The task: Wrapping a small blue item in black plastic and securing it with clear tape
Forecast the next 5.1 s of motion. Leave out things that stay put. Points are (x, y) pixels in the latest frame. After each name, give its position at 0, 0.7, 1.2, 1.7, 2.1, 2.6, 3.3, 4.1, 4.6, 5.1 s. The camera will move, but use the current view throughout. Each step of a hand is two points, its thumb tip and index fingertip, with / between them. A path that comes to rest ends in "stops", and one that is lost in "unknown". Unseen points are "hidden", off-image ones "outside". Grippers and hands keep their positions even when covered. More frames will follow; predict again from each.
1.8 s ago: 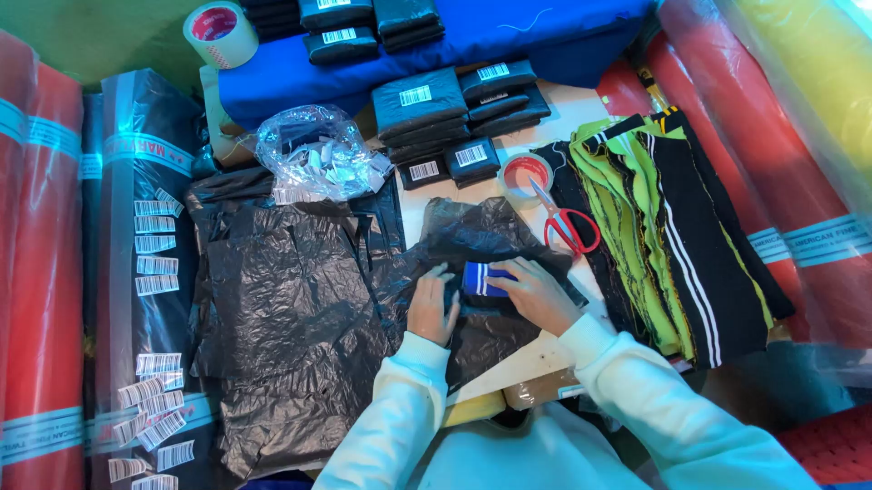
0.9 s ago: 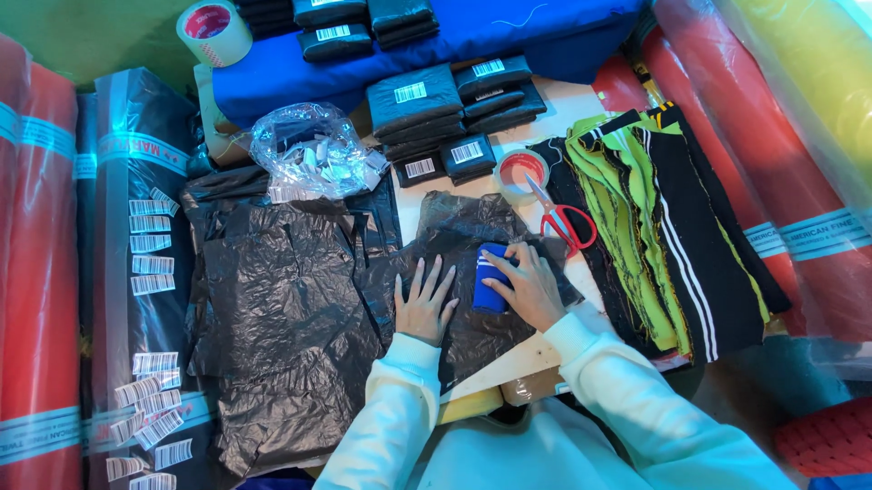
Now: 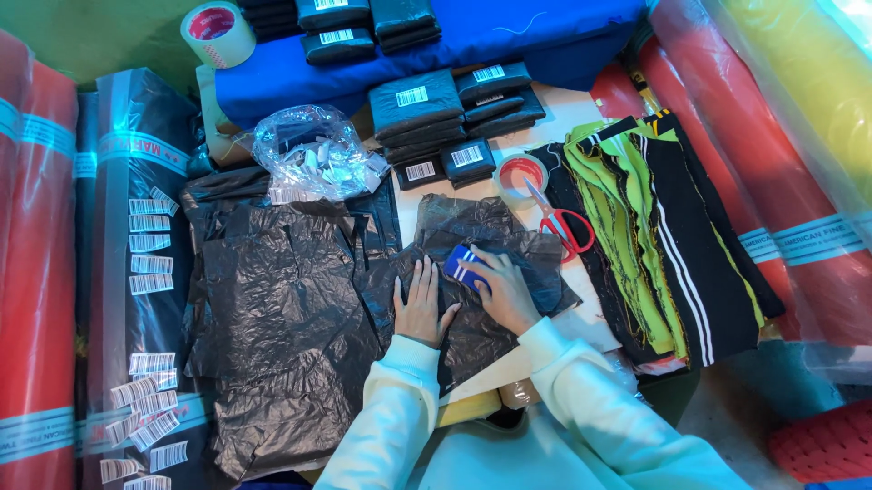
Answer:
blue fabric piece with white stripes: (466, 267) (488, 265) (497, 267) (503, 272) (506, 272) (494, 268) (490, 269) (507, 283) (502, 289) hidden
left hand: (460, 302)/(436, 265) (459, 302)/(435, 265) (475, 299)/(474, 258) (495, 302)/(507, 278) (493, 315)/(510, 283) (493, 312)/(505, 288) (484, 316)/(512, 288) (503, 284)/(504, 271) (502, 286)/(502, 267) (480, 293)/(484, 283)
right hand: (477, 280)/(461, 262) (497, 278)/(485, 268) (498, 275)/(494, 263) (514, 282)/(529, 268) (543, 263)/(557, 254) (531, 293)/(529, 291) (522, 293)/(528, 274) (508, 298)/(513, 272) (513, 307)/(514, 270) (514, 302)/(516, 284)

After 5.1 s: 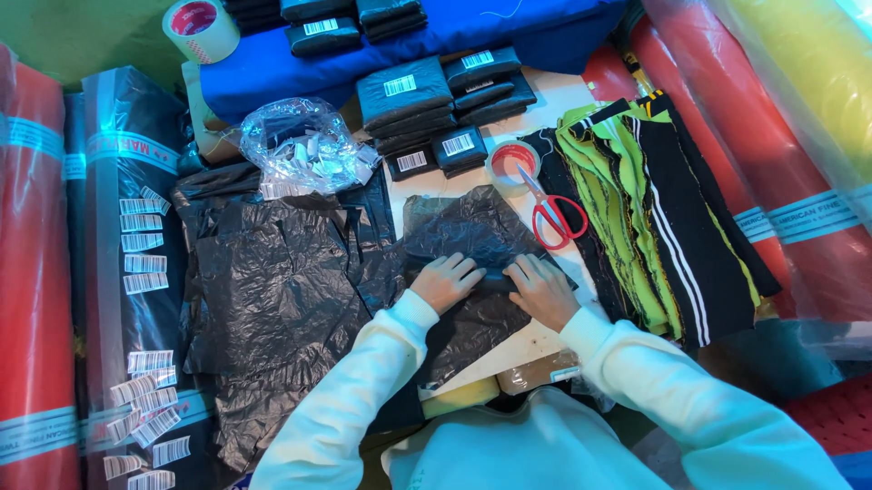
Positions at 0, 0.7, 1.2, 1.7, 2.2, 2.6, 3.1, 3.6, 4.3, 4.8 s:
blue fabric piece with white stripes: hidden hidden hidden (498, 279) (493, 288) (472, 281) (481, 294) (530, 273) (484, 258) (483, 264)
black plastic wrapping sheet: (471, 272) (471, 276) (468, 270) (469, 271) (478, 259) (462, 251) (451, 263) (465, 268) (455, 276) (453, 282)
left hand: (474, 283)/(478, 272) (472, 291)/(466, 261) (473, 306)/(473, 280) (474, 307)/(471, 304) (489, 285)/(456, 247) (416, 271)/(405, 241) (408, 274)/(384, 243) (440, 259)/(428, 224) (465, 276)/(451, 275) (457, 280)/(442, 276)
right hand: (508, 291)/(510, 273) (504, 283)/(505, 283) (509, 308)/(503, 277) (509, 303)/(509, 290) (486, 300)/(490, 280) (476, 289)/(495, 263) (488, 301)/(497, 278) (526, 277)/(528, 260) (480, 258)/(484, 243) (485, 258)/(492, 241)

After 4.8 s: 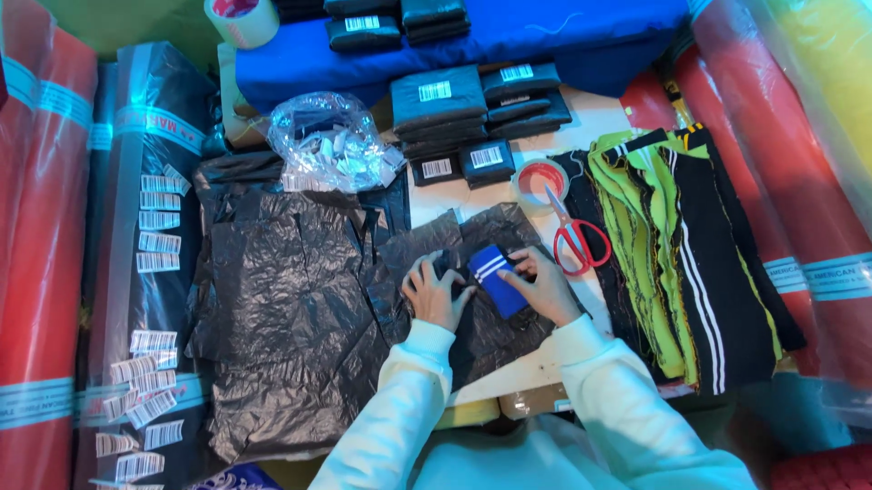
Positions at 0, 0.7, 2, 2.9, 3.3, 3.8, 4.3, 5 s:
blue fabric piece with white stripes: (499, 280) (495, 290) (507, 285) (526, 288) (551, 289) (531, 315) (539, 298) (547, 297)
black plastic wrapping sheet: (466, 294) (467, 291) (462, 296) (444, 298) (393, 314) (357, 378) (383, 316) (469, 316)
left hand: (470, 293)/(455, 287) (464, 280)/(459, 258) (451, 288)/(450, 260) (448, 295)/(420, 253) (428, 278)/(405, 256) (339, 343)/(280, 356) (376, 293)/(364, 299) (448, 289)/(423, 260)
right hand: (502, 275)/(511, 257) (504, 287)/(513, 252) (513, 295)/(532, 256) (528, 280)/(531, 254) (552, 275)/(554, 265) (531, 301)/(533, 285) (538, 289)/(541, 269) (553, 283)/(557, 276)

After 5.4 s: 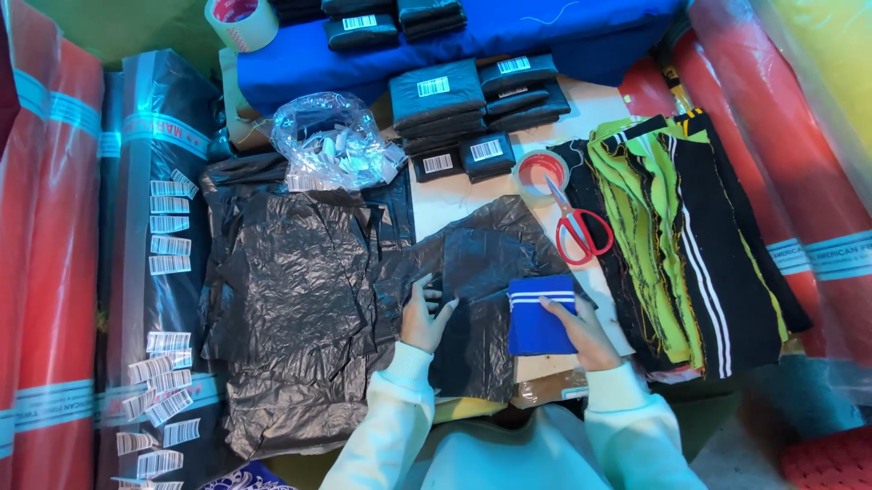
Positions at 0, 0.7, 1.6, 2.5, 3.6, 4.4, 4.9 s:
blue fabric piece with white stripes: (542, 314) (666, 248) stops
black plastic wrapping sheet: (477, 306) (458, 301) (469, 298) (466, 301) (479, 337) stops
red-handled scissors: (574, 223) (574, 223) (574, 223) (533, 256) stops
clear tape roll with red core: (541, 174) (541, 174) (541, 174) (541, 174) (477, 279) (472, 291) (471, 291)
left hand: (452, 303)/(428, 277) (436, 283)/(436, 281) (440, 289)/(439, 291) (440, 286)/(427, 278) (491, 303)/(454, 243) (498, 321)/(452, 247) (496, 322)/(457, 245)
right hand: (539, 297)/(538, 296) (667, 236)/(702, 212) (496, 296)/(497, 276) (520, 264)/(528, 221) (487, 311)/(497, 300) (502, 308)/(504, 294) (502, 311)/(509, 312)

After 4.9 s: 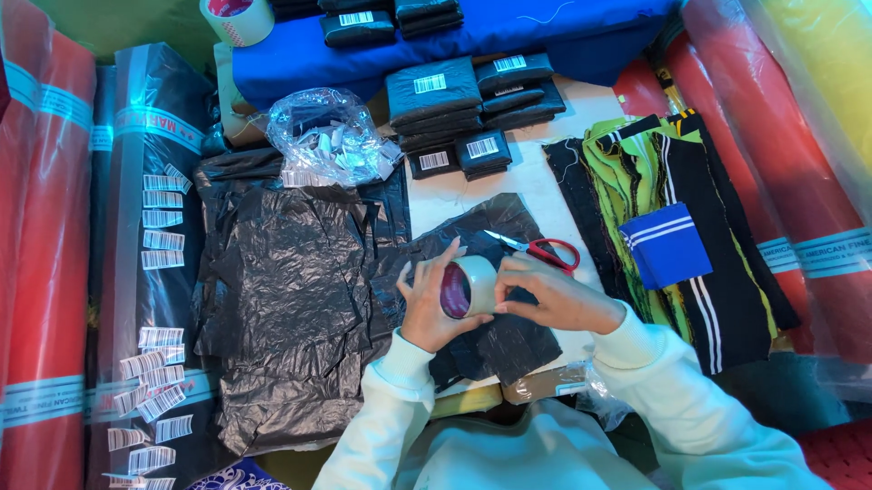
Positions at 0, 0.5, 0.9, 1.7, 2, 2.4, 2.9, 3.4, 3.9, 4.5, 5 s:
clear tape roll with red core: (469, 287) (432, 295) (442, 304) (453, 293) (454, 293) (455, 288) (458, 279) (478, 297) (488, 314) (486, 314) (472, 307)
left hand: (493, 319)/(455, 241) (450, 313)/(406, 249) (452, 316)/(416, 262) (427, 291)/(438, 257) (427, 292)/(432, 255) (429, 292)/(435, 256) (417, 266)/(461, 258) (451, 295)/(456, 258) (461, 306)/(473, 282) (454, 303)/(468, 285) (459, 314)/(454, 291)
right hand: (499, 307)/(507, 308) (524, 208)/(533, 202) (511, 164)/(504, 153) (514, 156)/(514, 136) (504, 157)/(515, 148) (521, 143)/(539, 143) (475, 305)/(478, 278) (493, 306)/(489, 296) (481, 342)/(481, 326) (480, 335)/(494, 332) (493, 335)/(506, 310)

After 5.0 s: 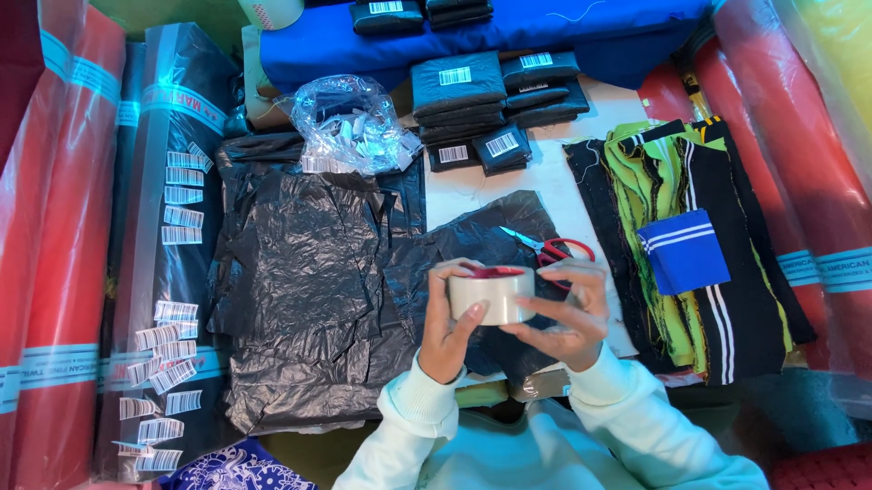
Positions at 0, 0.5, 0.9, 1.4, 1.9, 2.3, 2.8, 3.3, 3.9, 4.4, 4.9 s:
clear tape roll with red core: (490, 295) (485, 295) (486, 295) (495, 299) (489, 307) (490, 307) (494, 305) (494, 305) (493, 303) (495, 299) (471, 288)
left hand: (476, 302)/(471, 279) (468, 296)/(467, 280) (475, 295)/(468, 277) (493, 299)/(482, 282) (480, 301)/(480, 284) (485, 304)/(479, 286) (495, 304)/(485, 283) (488, 299)/(485, 282) (477, 291)/(481, 280) (475, 288)/(482, 275) (428, 265)/(477, 271)
right hand: (507, 325)/(523, 301) (504, 321)/(504, 291) (507, 322)/(512, 282) (511, 289)/(511, 300) (524, 302)/(510, 296) (527, 300)/(514, 299) (531, 294)/(520, 296) (530, 299)/(516, 291) (508, 311)/(506, 299) (509, 301)/(514, 299) (506, 313)/(503, 295)

